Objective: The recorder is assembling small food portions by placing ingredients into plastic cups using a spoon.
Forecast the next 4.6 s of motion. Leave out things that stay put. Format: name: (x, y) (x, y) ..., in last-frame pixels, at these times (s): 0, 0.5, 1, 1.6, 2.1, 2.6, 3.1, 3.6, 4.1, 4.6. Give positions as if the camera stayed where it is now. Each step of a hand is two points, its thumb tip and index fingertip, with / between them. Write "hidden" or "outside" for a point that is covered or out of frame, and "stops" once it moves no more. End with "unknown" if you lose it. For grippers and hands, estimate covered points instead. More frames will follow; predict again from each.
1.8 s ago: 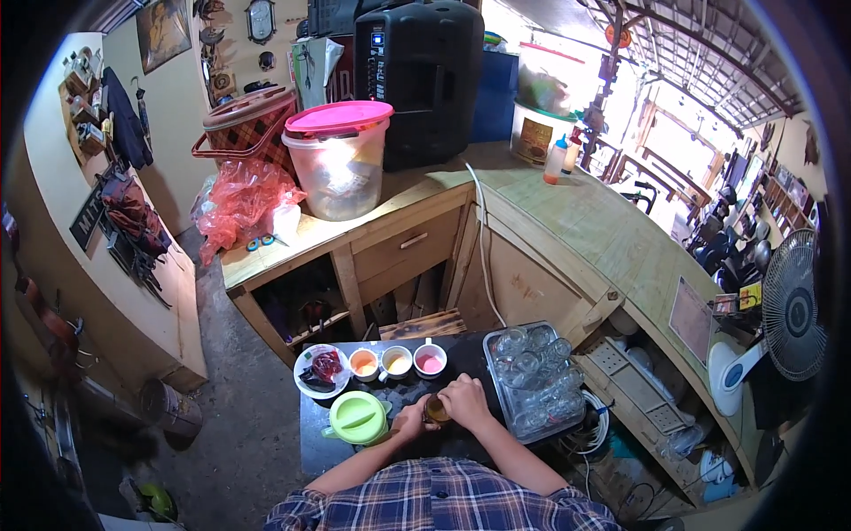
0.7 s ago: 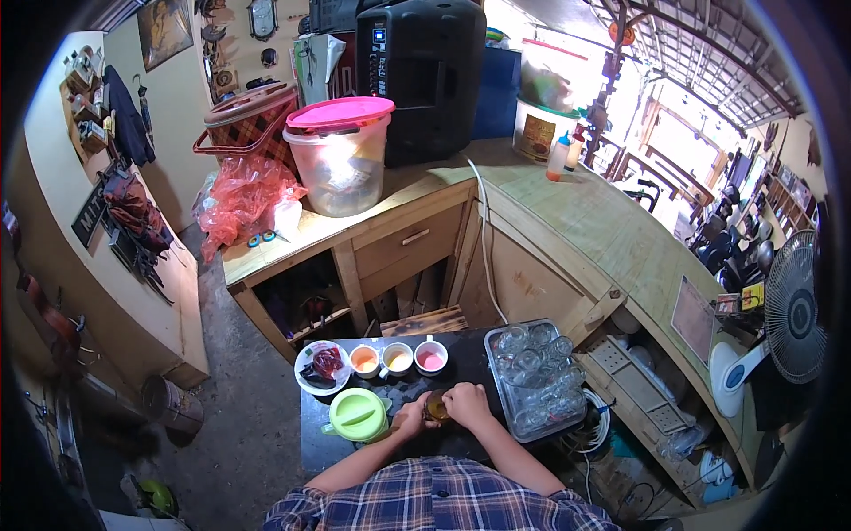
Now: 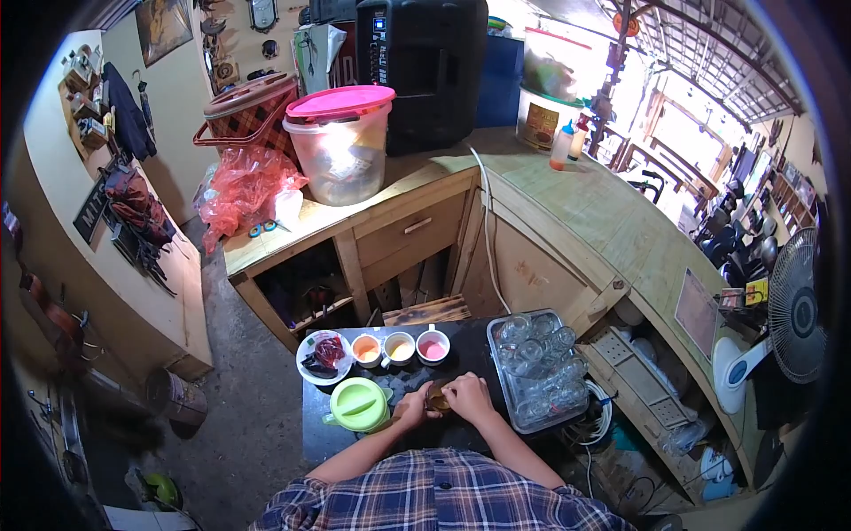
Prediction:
left hand: (440, 414)/(433, 382) (440, 415)/(433, 382) (440, 415)/(433, 383) (439, 417)/(433, 384) (438, 419)/(431, 386) (440, 418)/(433, 386) (440, 417)/(434, 385) (440, 418)/(432, 386) (440, 421)/(428, 379) (386, 466)/(383, 444)

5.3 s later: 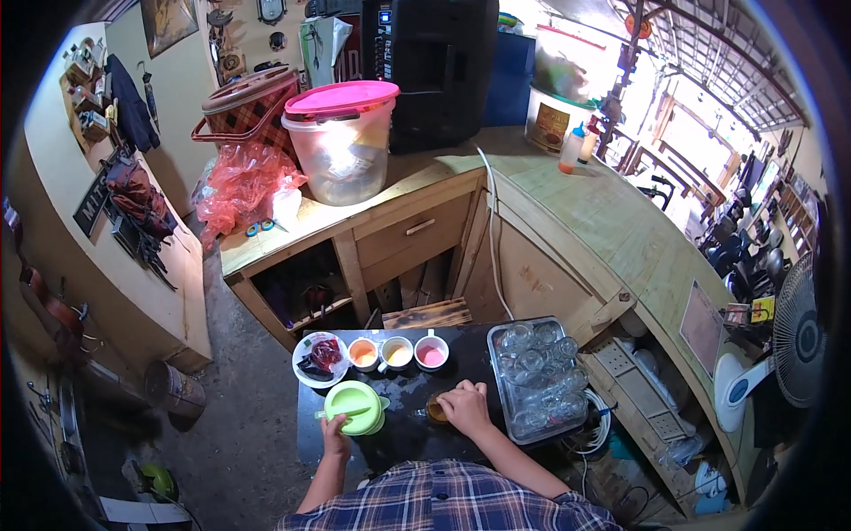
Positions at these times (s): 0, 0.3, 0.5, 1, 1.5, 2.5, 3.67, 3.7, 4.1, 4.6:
green lidded plastic pitcher: (354, 408) (369, 406) (383, 406) (400, 403) (403, 403) (404, 404) (382, 396) (381, 396) (358, 401) (356, 402)
left hand: (341, 416)/(336, 402) (358, 418)/(348, 391) (372, 417)/(359, 388) (389, 414)/(375, 385) (393, 414)/(380, 387) (395, 413)/(382, 387) (374, 405)/(360, 379) (371, 405)/(357, 379) (346, 410)/(338, 387) (334, 426)/(331, 421)
right hand: (442, 399)/(446, 398) (447, 402)/(448, 401) (459, 402)/(458, 401) (462, 401)/(462, 399) (456, 405)/(456, 403) (443, 404)/(446, 403) stops

